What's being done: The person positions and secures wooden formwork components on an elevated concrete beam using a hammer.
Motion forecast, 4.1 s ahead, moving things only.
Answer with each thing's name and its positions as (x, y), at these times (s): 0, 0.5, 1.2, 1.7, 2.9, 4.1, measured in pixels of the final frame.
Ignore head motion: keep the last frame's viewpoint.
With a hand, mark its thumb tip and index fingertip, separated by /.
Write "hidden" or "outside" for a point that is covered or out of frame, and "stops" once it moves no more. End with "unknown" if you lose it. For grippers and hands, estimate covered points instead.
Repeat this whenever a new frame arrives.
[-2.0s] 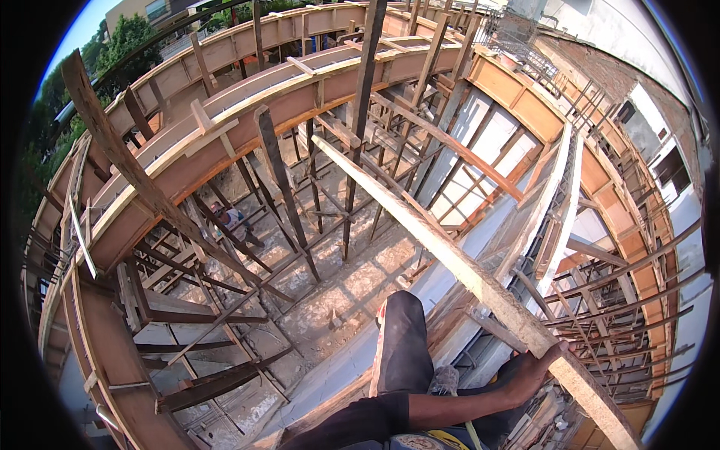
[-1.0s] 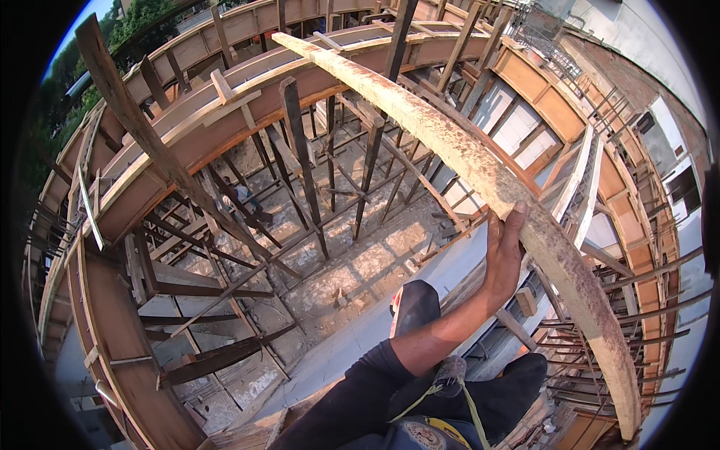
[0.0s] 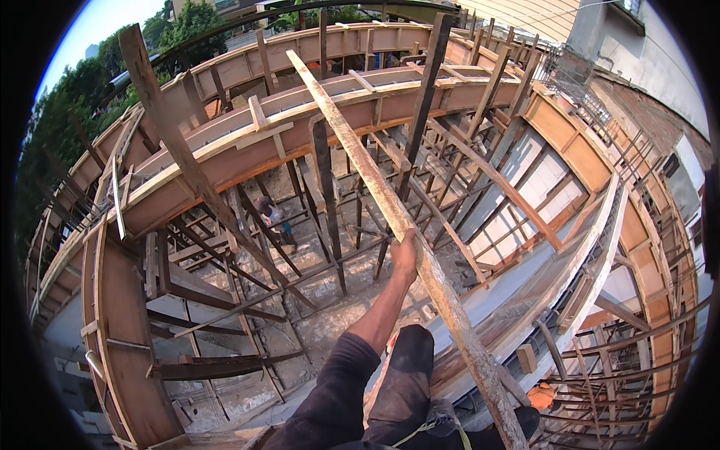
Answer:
long wooden beam: (394, 214) (407, 263) (405, 227) (433, 220) (412, 231) (479, 221)
left hand: (404, 226)/(408, 230) (452, 327)/(459, 336) (424, 253)/(437, 262) (457, 237)/(457, 245) (439, 262)/(444, 258) (494, 326)/(484, 308)
right hand: outside (477, 441)/(507, 427) outside (540, 403)/(565, 403) (515, 428)/(532, 415) (567, 343)/(580, 328)

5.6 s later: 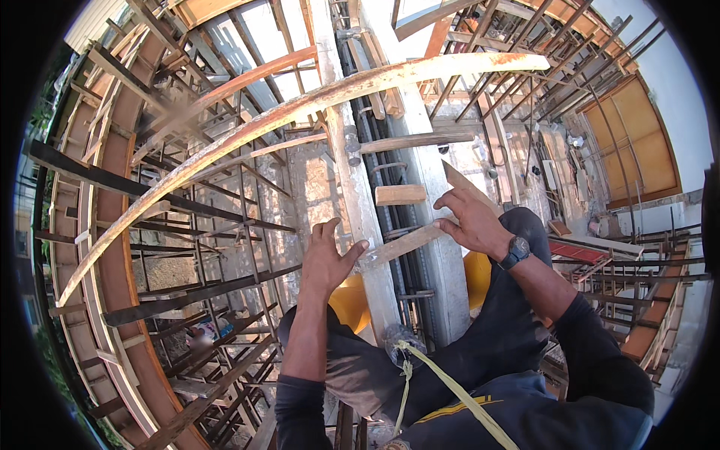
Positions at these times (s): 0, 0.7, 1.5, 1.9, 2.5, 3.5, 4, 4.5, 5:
hammer with wooden handle: (405, 142) (405, 142) (405, 142) (405, 142) (428, 137) (474, 230) (486, 227) (474, 184) (470, 194)
left hand: (359, 244)/(334, 221) (365, 254)/(335, 229) (394, 279)/(375, 270) (392, 269)/(372, 268) (391, 264)/(356, 264) (389, 263)/(350, 262) (397, 256)/(352, 253) (396, 259)/(357, 258) (323, 228)/(347, 246)
right hand: (438, 228)/(435, 207) (444, 229)/(448, 205) (416, 218)/(409, 196) (413, 179)/(408, 150) (443, 152)/(451, 153) (468, 217)/(467, 237) (475, 211)/(477, 226) (463, 178)/(463, 184) (459, 197)/(461, 199)

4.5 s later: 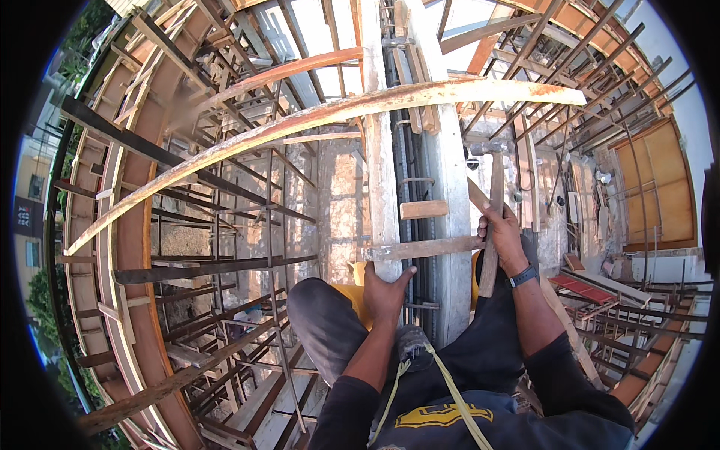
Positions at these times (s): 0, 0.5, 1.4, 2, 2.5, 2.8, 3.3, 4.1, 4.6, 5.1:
hammer with wooden handle: (495, 211) (491, 220) (489, 239) (484, 240) (483, 246) (475, 232) (480, 238) (521, 281) (513, 295) (514, 291)
left hand: (411, 269)/(374, 262) (347, 229)/(367, 249) (370, 249)/(387, 251) (376, 248)/(397, 252) (373, 249)/(391, 253) (355, 266)/(364, 263) (378, 240)/(377, 263) (366, 237)/(363, 257) (370, 231)/(374, 265) (369, 235)/(372, 257)
right hand: (485, 204)/(486, 209) (480, 221)/(482, 222) (482, 224)/(479, 232) (478, 227)/(471, 231) (477, 229)/(469, 234) (469, 222)/(460, 227) (473, 229)/(466, 233) (529, 279)/(516, 291) (518, 294)/(506, 312) (518, 288)/(506, 306)

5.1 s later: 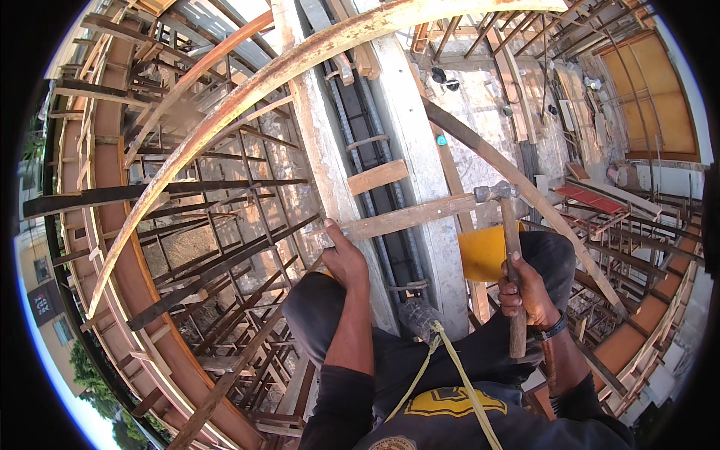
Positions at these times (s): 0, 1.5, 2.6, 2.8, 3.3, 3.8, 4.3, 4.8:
hammer with wooden handle: (513, 253) (540, 253) (523, 233) (516, 232) (530, 232) (450, 286) (507, 255) (507, 258)
left hand: (328, 220)/(343, 237) (324, 214)/(335, 231) (329, 216)/(351, 239) (327, 220)/(347, 245) (323, 228)/(345, 247) (318, 225)/(338, 237) (310, 230)/(321, 233) (312, 227)/(321, 233)
right hand: (517, 250)/(505, 272) (525, 274)/(519, 268) (507, 241)/(509, 244) (502, 237)/(499, 238) (535, 228)/(520, 236) (468, 299)/(456, 316) (512, 250)/(500, 271) (507, 248)/(499, 269)

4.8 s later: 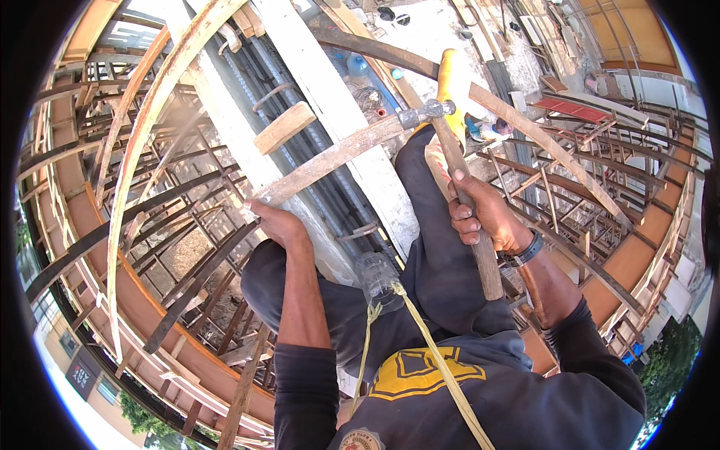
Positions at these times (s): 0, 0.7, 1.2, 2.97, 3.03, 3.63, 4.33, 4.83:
hammer with wooden handle: (461, 178) (476, 170) (459, 179) (452, 166) (452, 167) (451, 168) (451, 167) (405, 180)
small metal nail: hidden hidden hidden hidden hidden hidden (338, 288) (262, 195)
left hand: (246, 200)/(267, 201) (243, 204)/(264, 206) (250, 187)/(277, 207) (396, 306)/(389, 293) (397, 306)/(391, 293) (391, 315)/(389, 309) (332, 286)/(335, 279) (265, 196)/(264, 193)
right hand: (457, 166)/(455, 192) (473, 158)/(467, 182) (453, 174)/(452, 196) (434, 167)/(439, 168) (434, 167)/(439, 167) (432, 166)/(438, 169) (433, 166)/(439, 168) (398, 224)/(404, 207)

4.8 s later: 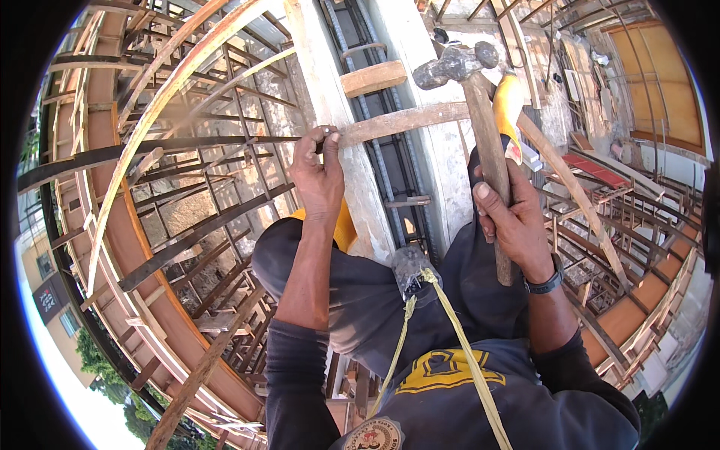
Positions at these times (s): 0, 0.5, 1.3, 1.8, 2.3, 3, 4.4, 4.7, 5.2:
hammer with wooden handle: (489, 148) (423, 178) (411, 161) (404, 163) (414, 163) (419, 168) (566, 93) (542, 89) (475, 85)
short flat wooden slat: (391, 124) (408, 118) (406, 119) (404, 118) (409, 117) (417, 116) (376, 132) (379, 135) (395, 148)
small metal nail: (327, 134) (335, 132) (344, 133) (344, 135) (347, 133) hidden hidden hidden hidden
left hand: (331, 136)/(330, 133) (336, 137)/(331, 133) (343, 139)/(338, 134) (346, 140)/(340, 136) (346, 139)/(341, 136) (344, 141)/(341, 138) (325, 148)/(313, 158) (318, 151)/(303, 157) (302, 155)/(312, 153)
right hand: (477, 185)/(478, 177) (423, 214)/(434, 193) (414, 205)/(426, 179) (415, 194)/(428, 176) (418, 198)/(433, 179) (420, 197)/(433, 174) (571, 127)/(569, 124) (544, 115)/(542, 112) (461, 89)/(462, 97)

